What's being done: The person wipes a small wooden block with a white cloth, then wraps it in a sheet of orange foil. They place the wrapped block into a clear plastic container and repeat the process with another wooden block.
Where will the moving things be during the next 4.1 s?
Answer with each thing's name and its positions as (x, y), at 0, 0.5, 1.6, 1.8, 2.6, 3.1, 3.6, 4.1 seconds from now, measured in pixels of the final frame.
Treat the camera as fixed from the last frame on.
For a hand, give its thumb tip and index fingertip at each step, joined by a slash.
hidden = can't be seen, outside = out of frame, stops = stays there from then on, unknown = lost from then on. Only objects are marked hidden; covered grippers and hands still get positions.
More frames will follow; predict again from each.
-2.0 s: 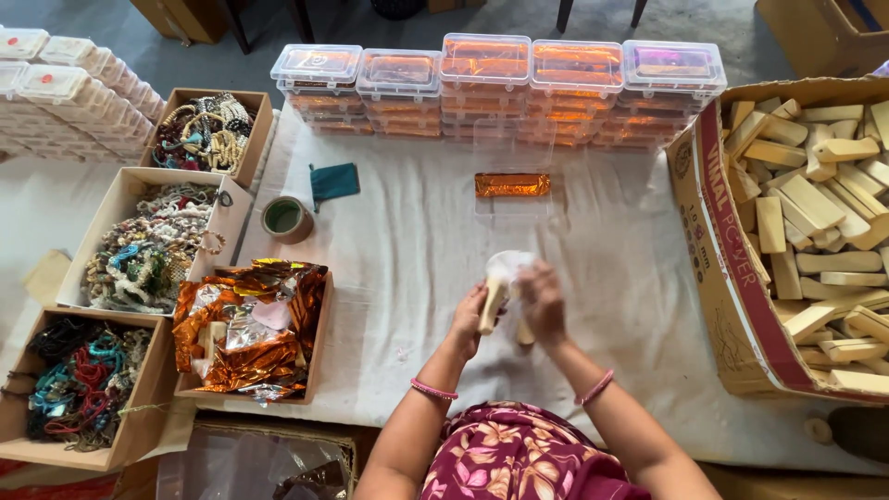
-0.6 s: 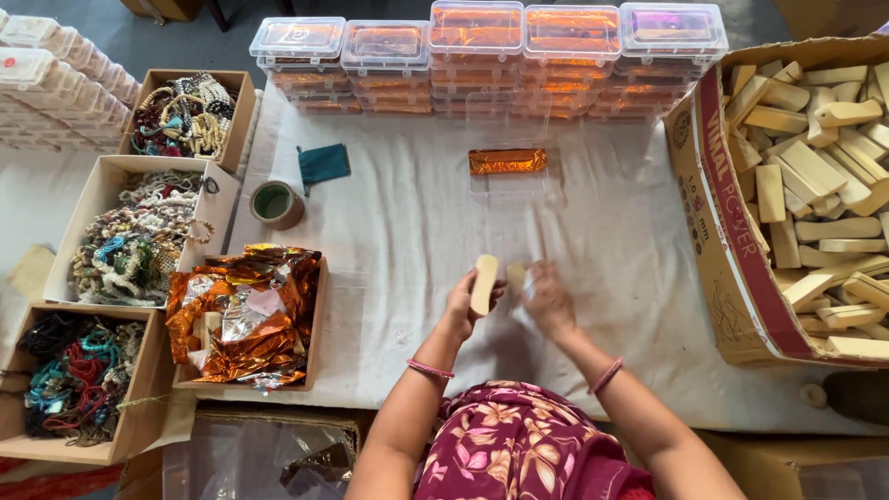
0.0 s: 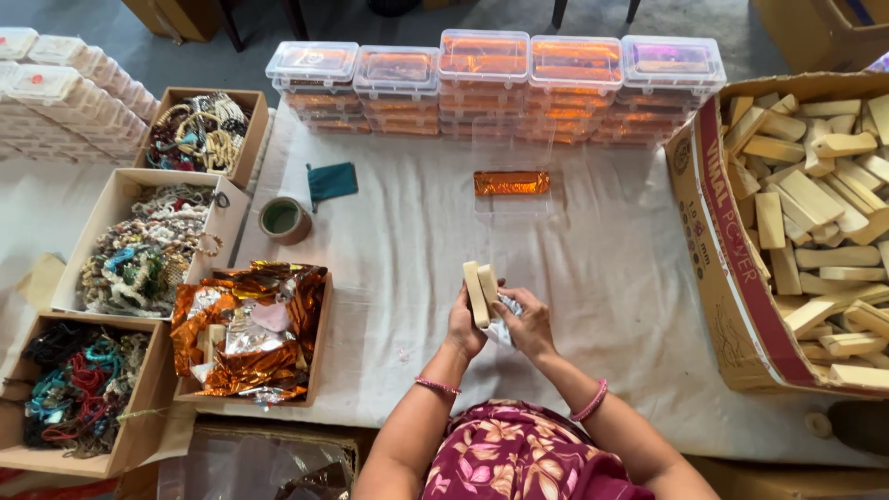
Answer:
white cloth: (503, 321) (508, 280) (494, 291) (500, 287) (522, 273) (536, 264) (488, 276) (494, 278)
small wooden block: (475, 294) (502, 325) (482, 287) (484, 287) (493, 285) (504, 275) (486, 291) (488, 289)
small wooden block: (489, 289) (504, 324) hidden hidden (501, 266) (503, 251) (482, 261) (491, 264)
left hand: (465, 279)/(493, 275) (504, 295)/(524, 294) (476, 296)/(476, 281) (475, 303)/(473, 281) (499, 307)/(480, 281) (500, 303)/(477, 279) (492, 308)/(477, 283) (496, 309)/(477, 281)
right hand: (497, 303)/(501, 290) (504, 270)/(512, 264) (484, 292)/(500, 260) (479, 300)/(487, 264) (492, 276)/(504, 246) (530, 246)/(536, 249) (487, 284)/(487, 263) (496, 289)/(492, 267)

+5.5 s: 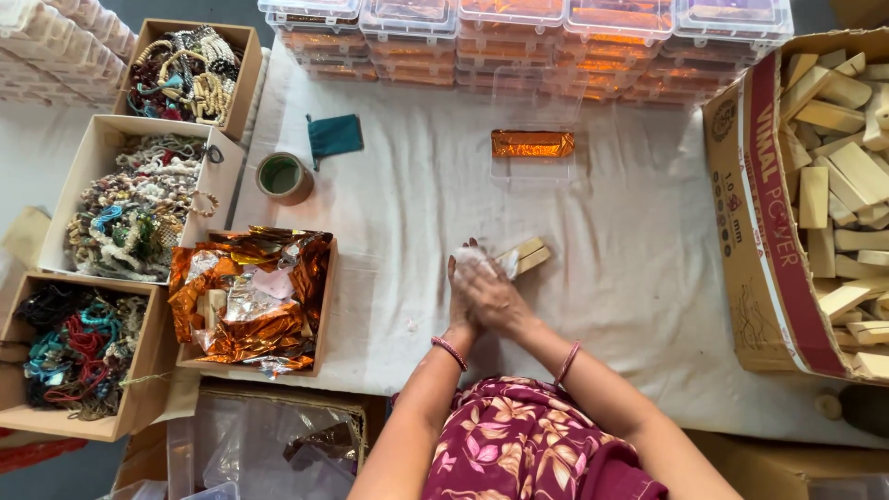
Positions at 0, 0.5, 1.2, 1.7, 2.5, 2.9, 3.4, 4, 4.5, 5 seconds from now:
white cloth: (486, 261) (542, 247) (505, 265) (505, 266) (509, 267) (507, 266) (543, 268) (547, 263) (550, 271) (554, 261)
small wooden block: (520, 253) (506, 264) (520, 255) (520, 255) (522, 255) (519, 256) (504, 265) (503, 268) (531, 254) (509, 266)
small wooden block: (529, 261) (510, 276) (529, 263) (529, 264) (529, 264) (527, 265) (507, 278) (507, 281) (539, 264) (512, 279)
left hand: (498, 290)/(497, 257) (510, 286)/(489, 264) (502, 289)/(495, 258) (498, 293)/(493, 258) (501, 291)/(492, 255) (495, 289)/(488, 256) (491, 286)/(481, 260) (489, 288)/(482, 264) (510, 287)/(506, 276) (504, 301)/(491, 258)
right hand: (478, 287)/(464, 263) (523, 277)/(509, 257) (475, 305)/(465, 274) (479, 305)/(470, 282) (484, 297)/(466, 277) (495, 296)/(477, 276) (520, 279)/(514, 250) (529, 279)/(513, 255) (518, 289)/(513, 263) (533, 277)/(522, 253)

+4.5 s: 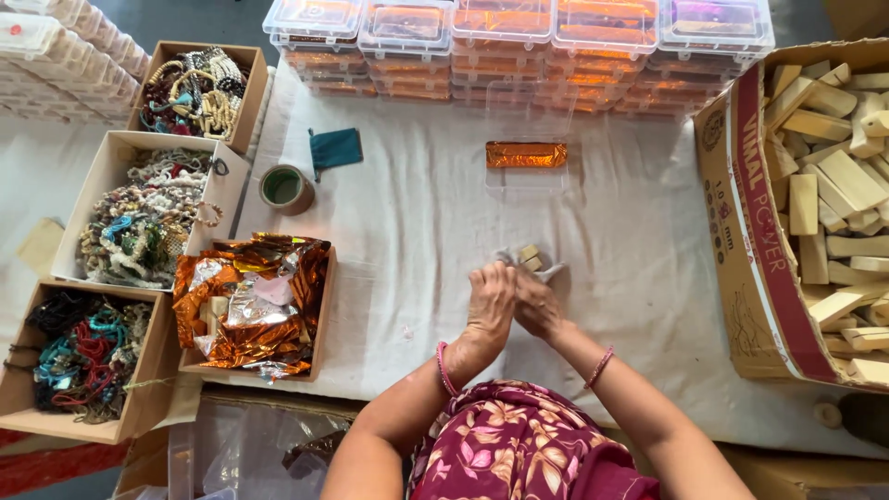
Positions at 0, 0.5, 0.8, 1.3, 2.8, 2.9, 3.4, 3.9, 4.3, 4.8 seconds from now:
white cloth: (542, 271) (545, 261) (531, 274) (518, 270) (485, 259) (514, 245) (514, 243) (490, 264) (562, 250) (527, 278)
small wooden block: (524, 254) (503, 267) (505, 264) (492, 274) (502, 259) (490, 271) (491, 271) (504, 261) stops
small wooden block: (531, 264) (506, 280) (508, 277) (496, 287) (546, 257) (546, 257) (546, 257) (546, 257) (532, 273) (506, 296)
left hand: (503, 287)/(499, 276) (498, 302)/(485, 260) (495, 298)/(489, 260) (490, 292)/(487, 258) (478, 292)/(472, 275) (482, 291)/(476, 276) (483, 290)/(477, 274) (474, 288)/(472, 273) (485, 282)/(474, 265) (506, 313)/(491, 293)
right hand: (511, 289)/(505, 263) (525, 277)/(514, 254) (532, 271)/(531, 249) (505, 292)/(496, 272) (495, 290)/(479, 272) (514, 271)/(501, 255) (510, 271)/(506, 258) (486, 293)/(476, 274) (551, 272)/(542, 255) (525, 298)/(520, 283)

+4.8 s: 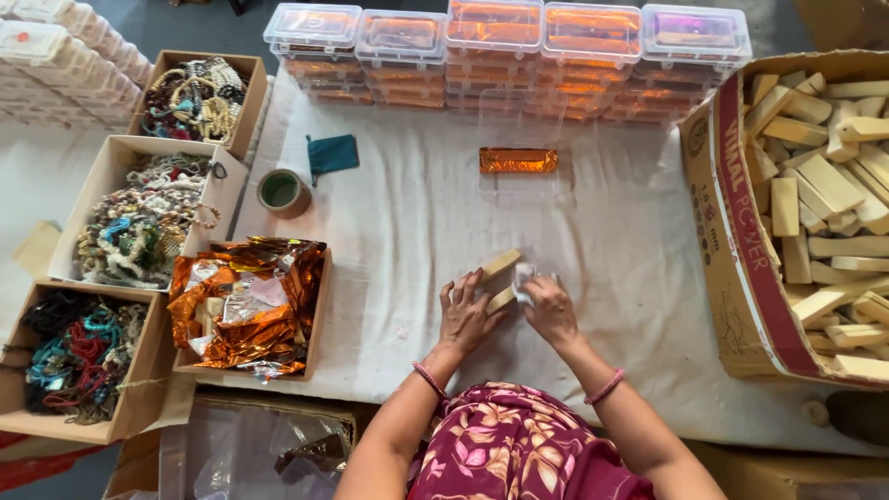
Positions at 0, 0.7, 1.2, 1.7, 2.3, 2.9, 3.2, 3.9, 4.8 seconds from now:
white cloth: (525, 281) (535, 270) (532, 249) (543, 256) (499, 274) (492, 279) (529, 249) (531, 248) (540, 266)
small wooden block: (496, 267) (497, 265) (493, 276) (493, 276) (485, 269) (484, 262) (507, 288) (500, 276) (517, 290)
small wooden block: (504, 297) (507, 293) (520, 312) (533, 306) (531, 319) (529, 334) stops
left hand: (504, 315)/(490, 296) (507, 303)/(490, 290) (523, 271)/(535, 265) (534, 277)/(533, 253) (478, 242)/(476, 236) (467, 250)/(478, 247) (518, 260)/(525, 269) (491, 253)/(507, 251) (520, 288)/(522, 276)
right hand: (523, 301)/(518, 285) (532, 295)/(518, 272) (534, 253)/(538, 227) (543, 262)/(546, 248) (507, 291)/(501, 266) (485, 309)/(485, 273) (535, 243)/(527, 245) (518, 275)/(512, 259) (543, 257)/(544, 255)

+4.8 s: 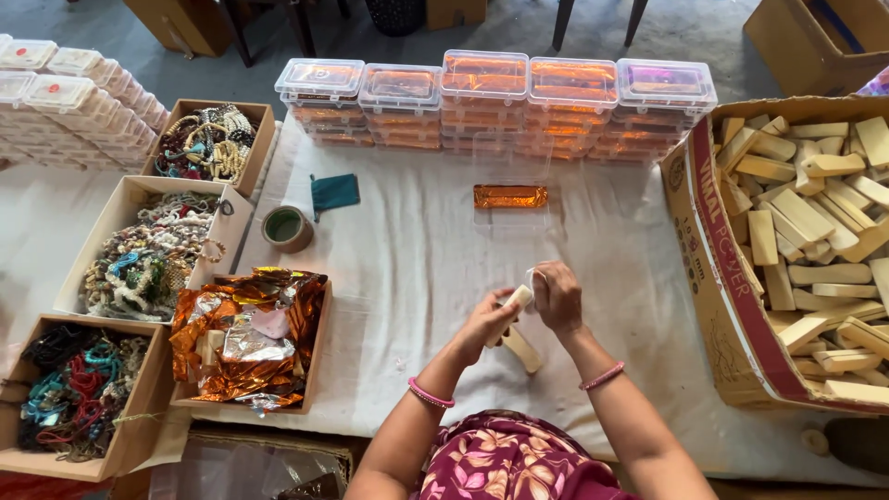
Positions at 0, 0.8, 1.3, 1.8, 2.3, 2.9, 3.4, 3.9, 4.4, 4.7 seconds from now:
white cloth: (532, 283) (536, 318) (498, 290) (508, 311) (514, 281) (485, 290) (481, 293) (503, 289) (512, 279) (505, 290)
small wooden block: (511, 307) (483, 308) (484, 296) (485, 284) (499, 283) (514, 281) (512, 283) (490, 295) stops
small wooden block: (521, 349) (528, 298) (512, 293) (496, 288) (509, 289) (523, 290) (520, 291) (494, 306) stops
left hand: (514, 304)/(516, 294) (477, 290)/(488, 291) (487, 292)/(511, 281) (488, 280)/(473, 261) (486, 318)/(475, 286) (480, 309)/(473, 286) (482, 313)/(474, 288) (492, 318)/(477, 289) (489, 311)/(477, 288) (496, 315)/(476, 289)
right hand: (535, 274)/(535, 272) (528, 302)/(531, 291) (480, 319)/(480, 289) (505, 314)/(506, 286) (491, 309)/(485, 284) (482, 311)/(485, 284) (478, 318)/(481, 289) (505, 294)/(502, 282) (504, 293)/(502, 282) (506, 298)/(502, 289)

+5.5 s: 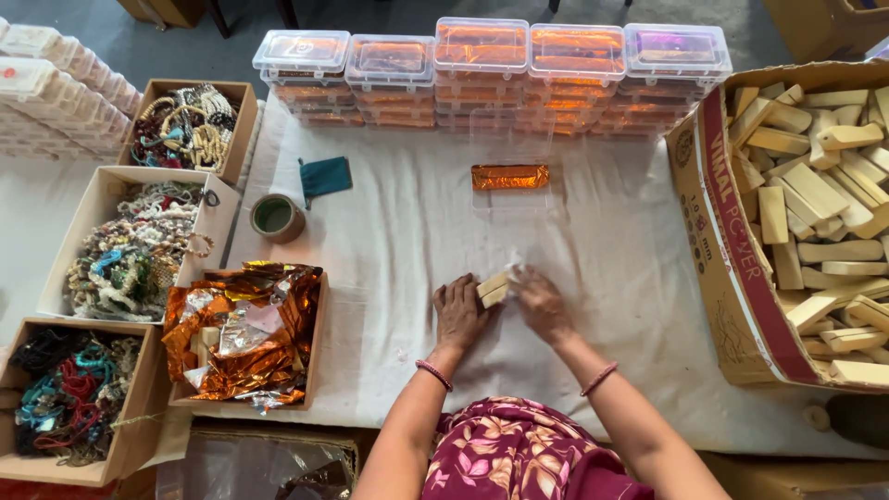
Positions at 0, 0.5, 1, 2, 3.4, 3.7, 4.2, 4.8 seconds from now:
white cloth: (513, 271) (506, 282) (480, 294) (495, 282) (544, 256) (544, 244) (510, 257) (485, 291)
small wooden block: (492, 285) (494, 289) (506, 275) hidden (498, 281) (496, 277) (502, 273) (509, 268)
small wooden block: (496, 296) (505, 287) (513, 279) hidden hidden (502, 288) (508, 282) (516, 276)
left hand: (498, 306)/(475, 282) (492, 277)/(505, 281) (483, 283)/(503, 284) (477, 280)/(498, 282) (499, 290)/(489, 274) (497, 308)/(483, 267) (476, 304)/(466, 268) (478, 310)/(470, 266)
right hand: (516, 295)/(509, 277) (521, 304)/(518, 285) (482, 324)/(481, 282) (465, 332)/(477, 285) (519, 279)/(525, 259) (525, 275)/(527, 259) (486, 314)/(476, 293) (490, 301)/(485, 289)

